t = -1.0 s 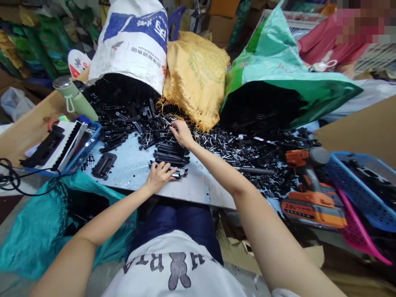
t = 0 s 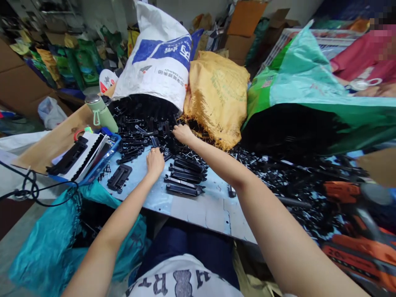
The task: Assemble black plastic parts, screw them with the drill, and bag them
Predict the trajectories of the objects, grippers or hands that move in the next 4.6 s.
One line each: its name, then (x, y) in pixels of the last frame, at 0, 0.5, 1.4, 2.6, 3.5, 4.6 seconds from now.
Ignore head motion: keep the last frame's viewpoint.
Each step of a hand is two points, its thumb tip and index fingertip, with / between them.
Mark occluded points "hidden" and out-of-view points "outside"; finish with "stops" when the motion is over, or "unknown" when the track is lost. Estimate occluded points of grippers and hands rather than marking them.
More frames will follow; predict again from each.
black plastic forked bar: hidden hidden (231, 184) (223, 211) (209, 211) (205, 217)
short black plastic lever: (155, 144) (192, 204) (193, 204) (219, 213) hidden (214, 224)
left hand: (162, 155)/(160, 152) (190, 209)/(194, 200) (191, 213)/(200, 204) (221, 218)/(226, 205) (205, 214)/(214, 209) (230, 242)/(219, 219)
right hand: (173, 134)/(174, 134) (260, 118)/(267, 116) (247, 202)/(243, 186) (230, 228)/(227, 203) (281, 169)/(275, 163) (245, 241)/(240, 231)

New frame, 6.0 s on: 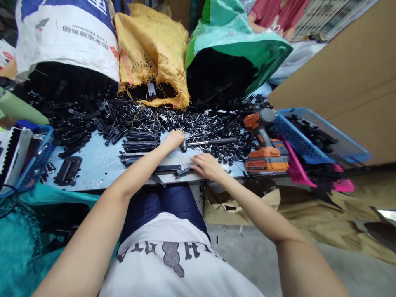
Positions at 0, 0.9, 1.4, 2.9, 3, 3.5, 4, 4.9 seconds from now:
black plastic forked bar: (167, 168) (165, 168) (167, 168) (149, 199) (139, 175) (137, 161) stops
black plastic forked bar: (151, 89) (151, 89) (151, 89) (151, 89) (151, 89) (151, 89) (150, 88) (176, 168)
short black plastic lever: hidden hidden hidden hidden hidden hidden (97, 125) (161, 174)
left hand: (181, 137)/(182, 139) (148, 171)/(151, 165) (158, 175)/(160, 167) (150, 209)/(151, 181) (152, 187)/(147, 168) (150, 163)/(144, 145) (114, 135)/(112, 133) (158, 177)/(162, 172)
right hand: (193, 165)/(191, 159) (180, 162)/(181, 159) (180, 166)/(179, 164) (142, 170)/(133, 166) (133, 158)/(131, 150) (132, 137)/(132, 126) (146, 93)/(151, 88) (179, 169)/(182, 155)

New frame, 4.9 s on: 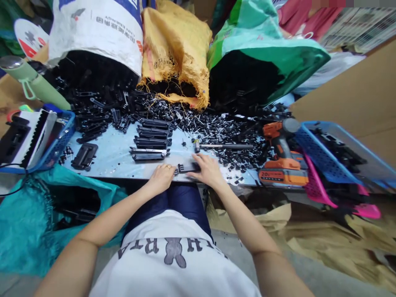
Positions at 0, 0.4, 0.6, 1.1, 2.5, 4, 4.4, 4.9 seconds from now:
short black plastic lever: (174, 172) (174, 161) (165, 159) (179, 164) hidden (173, 178) stops
left hand: (171, 174)/(175, 171) (176, 165)/(176, 155) (167, 162)/(168, 154) (180, 168)/(181, 159) (179, 170)/(184, 163) (188, 145)/(189, 144) (167, 160)/(164, 161) (170, 168)/(166, 169)
right hand: (192, 169)/(195, 156) (186, 161)/(182, 153) (190, 180)/(180, 173) (190, 159)/(185, 152) (238, 115)/(236, 115) (204, 146)/(203, 145) (200, 139)/(198, 137) (199, 163)/(197, 162)

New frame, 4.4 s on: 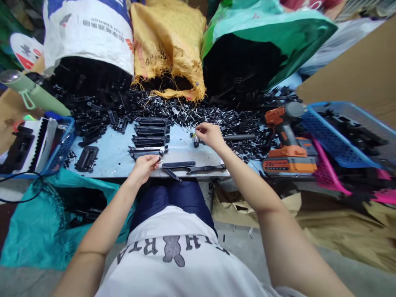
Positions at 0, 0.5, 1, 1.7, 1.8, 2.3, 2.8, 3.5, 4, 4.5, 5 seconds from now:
black plastic forked bar: (178, 165) (178, 165) (178, 165) (177, 165) (177, 164) (183, 167) (183, 211) (159, 178) (163, 176) (171, 220) (150, 164)
long black plastic arm: (205, 169) (205, 169) (205, 169) (192, 172) (193, 171) (198, 169) hidden hidden hidden hidden hidden
left hand: (162, 156)/(161, 158) (166, 165)/(163, 165) (166, 164)/(165, 161) (166, 165)/(164, 160) (165, 165)/(164, 161) (193, 175)/(189, 163) (173, 194)/(169, 193) (153, 173)/(145, 177) (156, 169)/(148, 176) (146, 220)/(157, 212) (157, 178)/(157, 161)
right hand: (196, 132)/(194, 131) (195, 158)/(194, 156) (196, 161)/(193, 158) (195, 168)/(190, 161) (195, 171)/(190, 161) (197, 175)/(191, 162) (198, 211)/(196, 196) (165, 185)/(178, 176) (159, 187)/(163, 172) (187, 218)/(181, 206) (234, 144)/(246, 134)

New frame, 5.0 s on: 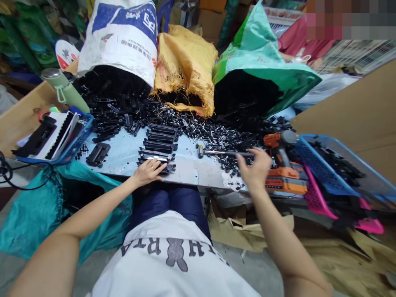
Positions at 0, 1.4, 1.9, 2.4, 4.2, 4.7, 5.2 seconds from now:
orange and grey cordless drill: (283, 161) (229, 129) (165, 108) (164, 113) hidden hidden (191, 116)
left hand: (165, 180)/(166, 165) (181, 142)/(173, 133) (182, 144)/(172, 133) (182, 144)/(172, 132) (171, 157)/(168, 145) (166, 177)/(161, 150) (168, 175)/(162, 149)
right hand: (238, 158)/(249, 151) (220, 134)/(219, 127) (161, 118)/(164, 116) (160, 125)/(164, 123) unknown

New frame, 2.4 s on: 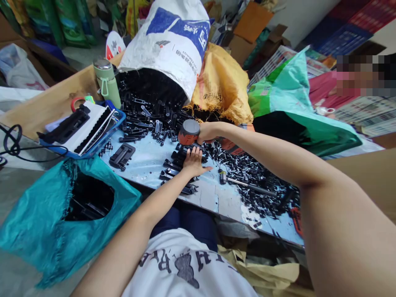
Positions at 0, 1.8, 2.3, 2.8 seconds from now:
orange and grey cordless drill: (209, 136) hidden hidden (236, 147)
left hand: (212, 167)/(200, 151) (202, 181)/(198, 166) (190, 199)/(190, 168) (193, 197)/(190, 168)

